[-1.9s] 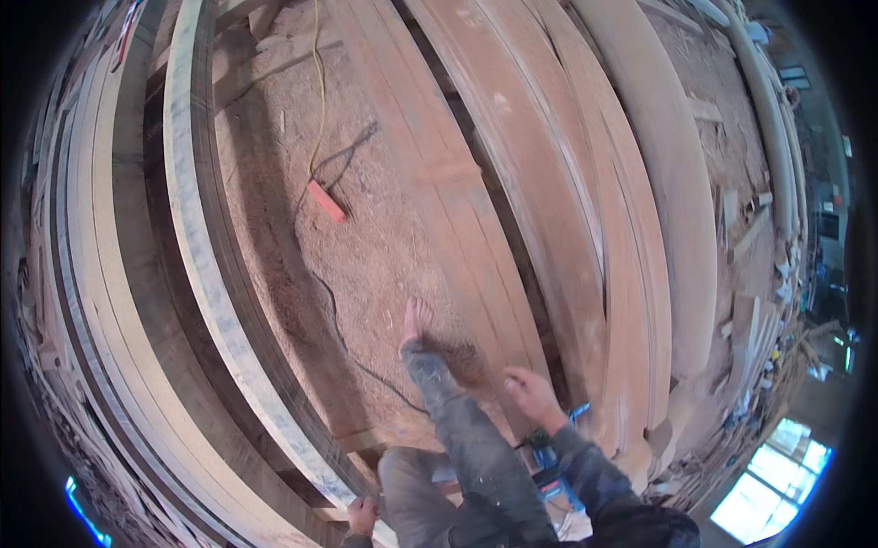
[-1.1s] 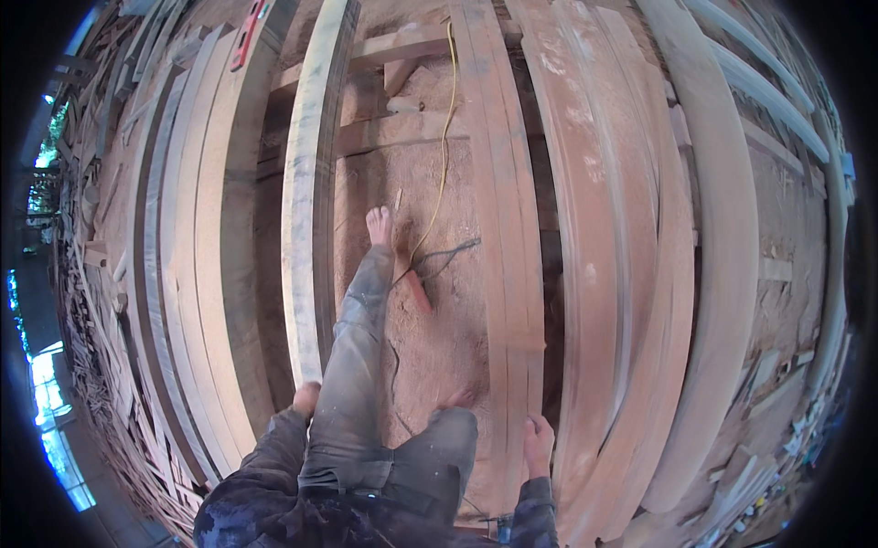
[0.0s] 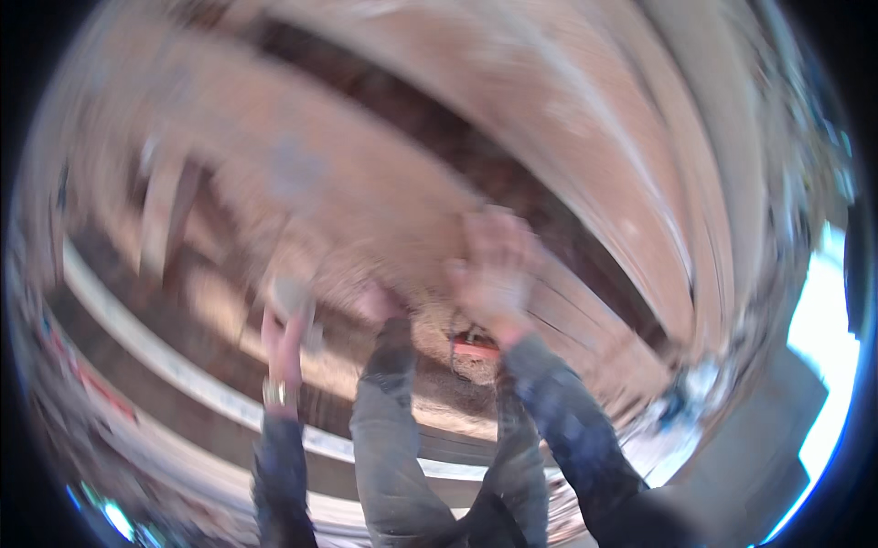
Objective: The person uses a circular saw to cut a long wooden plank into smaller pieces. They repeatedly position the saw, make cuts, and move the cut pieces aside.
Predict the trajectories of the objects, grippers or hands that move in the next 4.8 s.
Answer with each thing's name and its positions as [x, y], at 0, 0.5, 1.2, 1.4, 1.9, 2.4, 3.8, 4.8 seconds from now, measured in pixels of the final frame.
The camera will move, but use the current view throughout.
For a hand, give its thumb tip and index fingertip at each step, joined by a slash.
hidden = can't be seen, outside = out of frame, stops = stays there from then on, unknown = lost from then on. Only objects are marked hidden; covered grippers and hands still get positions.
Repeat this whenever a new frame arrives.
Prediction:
small wooden block: [292, 307] [564, 426] [625, 439] [613, 418] [622, 411] [624, 408] [599, 408] hidden
left hand: [304, 315]/[296, 297] [561, 414]/[553, 407] [663, 372]/[662, 355] [664, 364]/[661, 347] [655, 369]/[649, 351] [658, 368]/[654, 351] [656, 367]/[652, 348] [645, 400]/[651, 392]
right hand: [456, 264]/[476, 216] [574, 429]/[569, 394] [626, 439]/[614, 441] [617, 419]/[604, 418] [628, 413]/[614, 415] [632, 410]/[618, 412] [611, 412]/[597, 413] [688, 424]/[682, 419]

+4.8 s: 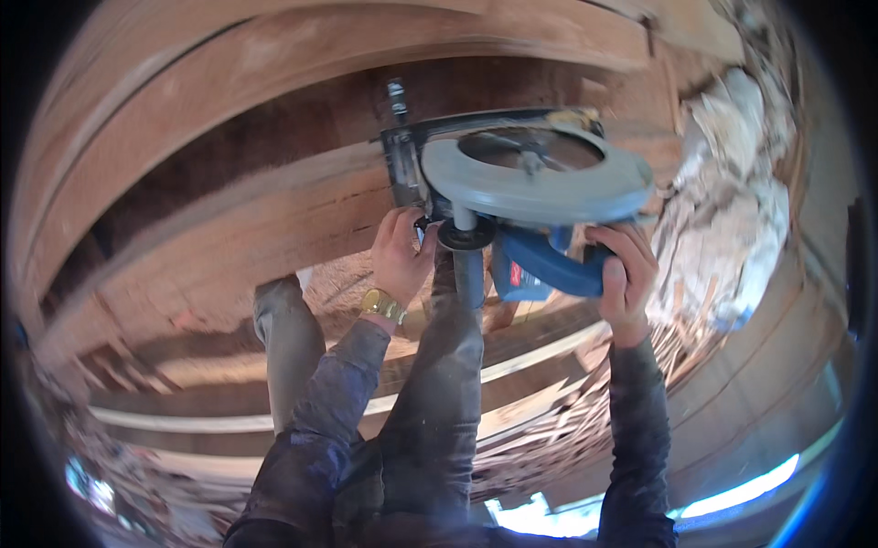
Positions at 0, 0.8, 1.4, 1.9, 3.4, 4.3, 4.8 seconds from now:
blue circular saw: [528, 205] [492, 223] [492, 213] [491, 215] [510, 213] stops
left hand: [430, 231]/[421, 207] [417, 243]/[412, 227] [432, 229]/[425, 250] [426, 228]/[416, 248] [411, 213]/[425, 237] [422, 214]/[428, 242] [421, 213]/[432, 235]
right hand: [615, 258]/[602, 233] [660, 290]/[643, 234] [662, 291]/[633, 242] [660, 288]/[631, 246] [609, 267]/[594, 245] [618, 274]/[602, 251] [610, 268]/[596, 245]

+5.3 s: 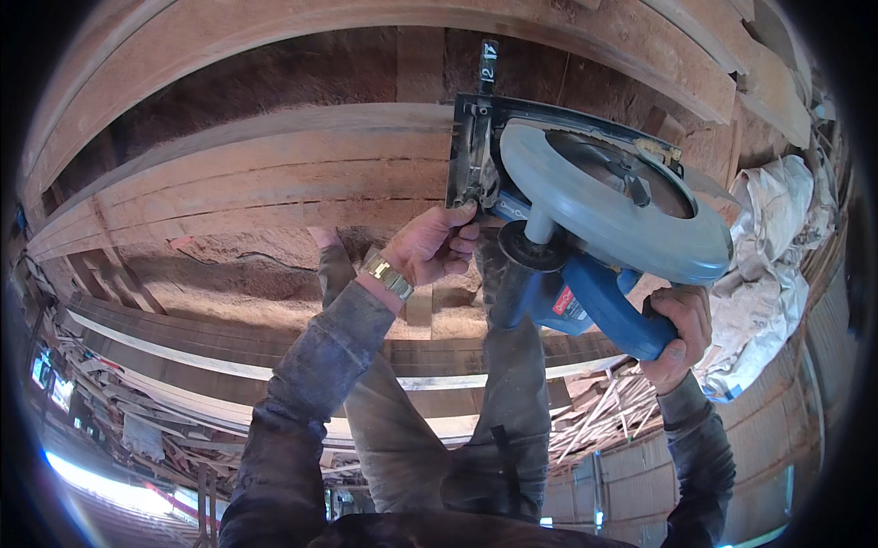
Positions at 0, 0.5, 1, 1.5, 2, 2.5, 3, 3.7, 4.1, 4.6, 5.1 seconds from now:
blue circular saw: [583, 226] [582, 240] [582, 214] [569, 189] [592, 277] [538, 438] [500, 427] [532, 393] [561, 400] [607, 387] [627, 394]
left hand: [476, 206]/[482, 222] [475, 216]/[480, 230] [437, 232]/[444, 238] [323, 383]/[337, 382] [297, 339]/[307, 336] [110, 313]/[121, 315] outside [747, 99]/[741, 85] [799, 155]/[804, 152] [790, 203]/[792, 194] [777, 200]/[781, 189]
right hand: [673, 341]/[659, 305] [674, 346]/[658, 316] [664, 292]/[658, 255] [624, 256]/[610, 199] [589, 350]/[589, 293] [533, 487]/[551, 464] [507, 458]/[510, 444] [538, 418]/[535, 410] [570, 423]/[562, 418] [621, 397]/[615, 390] [642, 402]/[631, 399]

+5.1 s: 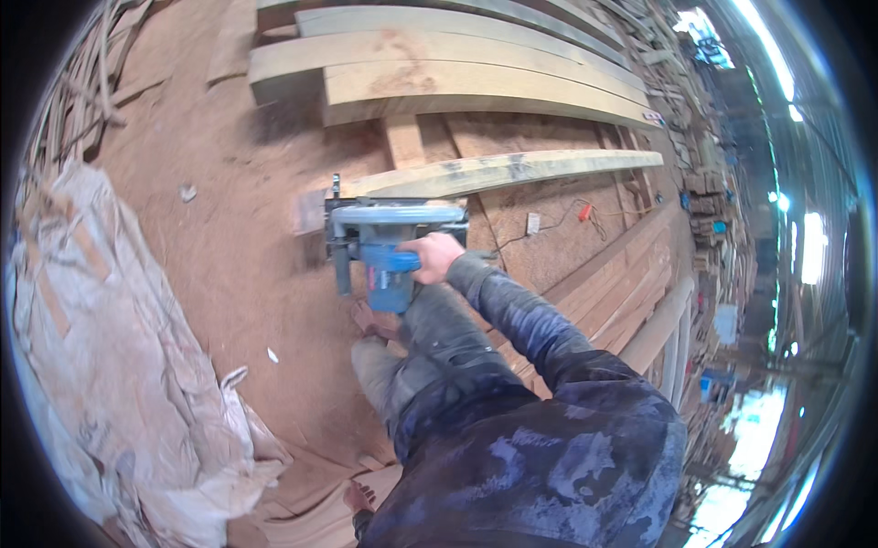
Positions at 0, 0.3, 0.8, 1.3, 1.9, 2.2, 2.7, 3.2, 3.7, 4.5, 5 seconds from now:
blue circular saw: [392, 247] [387, 263] [394, 303] [402, 309] [443, 259] [437, 265] [447, 258] stops
long pale beam with gray stains: [528, 167] [528, 167] [528, 167] [528, 167] [528, 167] [528, 167] [528, 167] [432, 175] [436, 187] [434, 146] [416, 174]
left hand: [349, 478]/[357, 482] [267, 449]/[270, 450] [169, 294]/[170, 304] [182, 325]/[182, 335] [193, 369]/[190, 378] [183, 311]/[178, 320] [275, 193]/[265, 198] [309, 200]/[300, 202] [317, 212]/[303, 216] [281, 183]/[278, 193] [283, 199]/[268, 202]
right hand: [417, 270]/[402, 253] [389, 286]/[386, 264] [387, 321]/[395, 306] [404, 330]/[411, 316] [431, 285]/[438, 274] [425, 295]/[431, 278] [446, 300]/[468, 287] [330, 257]/[312, 248] [338, 276]/[320, 273] [333, 211]/[321, 222] [324, 212]/[315, 223]

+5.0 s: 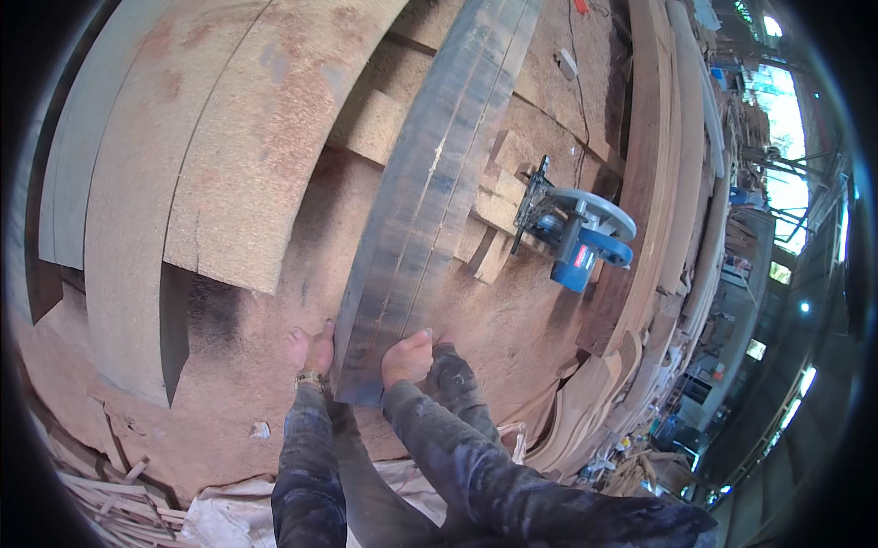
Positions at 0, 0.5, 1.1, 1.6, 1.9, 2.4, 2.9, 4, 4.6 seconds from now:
blue circular saw: [579, 233] [579, 233] [579, 233] [579, 233] [579, 233] [579, 233] [576, 236] [589, 411] [557, 464]
long pale beam with gray stains: [442, 151] [424, 164] [483, 103] [471, 174] [465, 150] [494, 321] stops
left hand: [327, 323]/[312, 334] [303, 316]/[313, 330] [337, 331]/[325, 323] [402, 350]/[368, 341] [373, 350]/[339, 339] [423, 320]/[405, 312] [525, 248]/[502, 234] [571, 476]/[567, 477] [557, 492]/[549, 481]
right hand: [422, 330]/[415, 336] [414, 330]/[400, 333] [428, 330]/[407, 340] [421, 325]/[400, 326] [491, 321]/[483, 313] [596, 335]/[592, 327] [588, 285]/[583, 257] [581, 450]/[570, 429] [549, 498]/[544, 479]

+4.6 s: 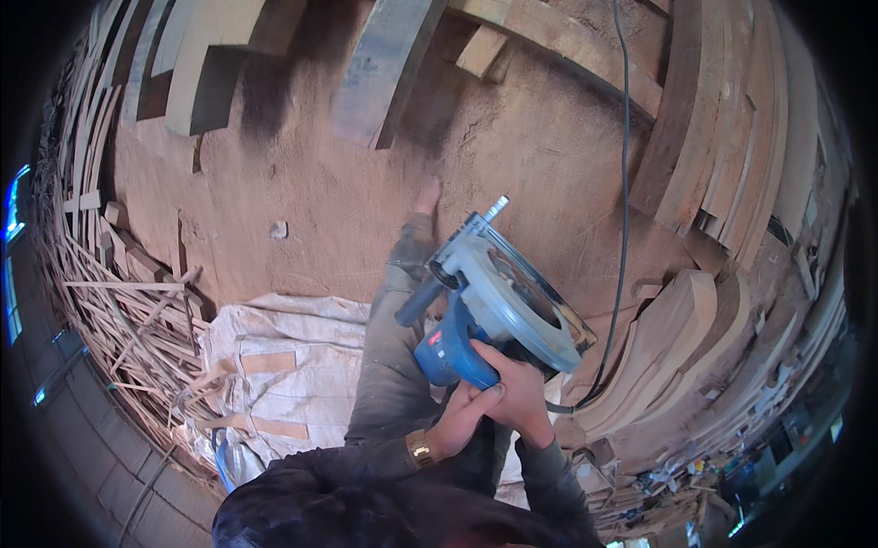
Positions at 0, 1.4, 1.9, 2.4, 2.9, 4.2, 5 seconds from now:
blue circular saw: [487, 308] [306, 182] [316, 185] [313, 184] [309, 183] [314, 183] [313, 168]
black power cord: [626, 192] [626, 192] [626, 192] [461, 49] [533, 146] [477, 100] [477, 100]
left hand: [494, 388]/[499, 368] [303, 255]/[315, 242] [293, 247]/[293, 228] [283, 242]/[286, 222] [297, 238]/[298, 220] [284, 256]/[283, 236] [282, 245]/[280, 232]
right hand: [472, 386]/[473, 341] [288, 275]/[306, 226] [407, 199]/[407, 192] [441, 80]/[447, 79] [484, 307]/[482, 312] [400, 146]/[413, 153] [404, 126]/[416, 144]

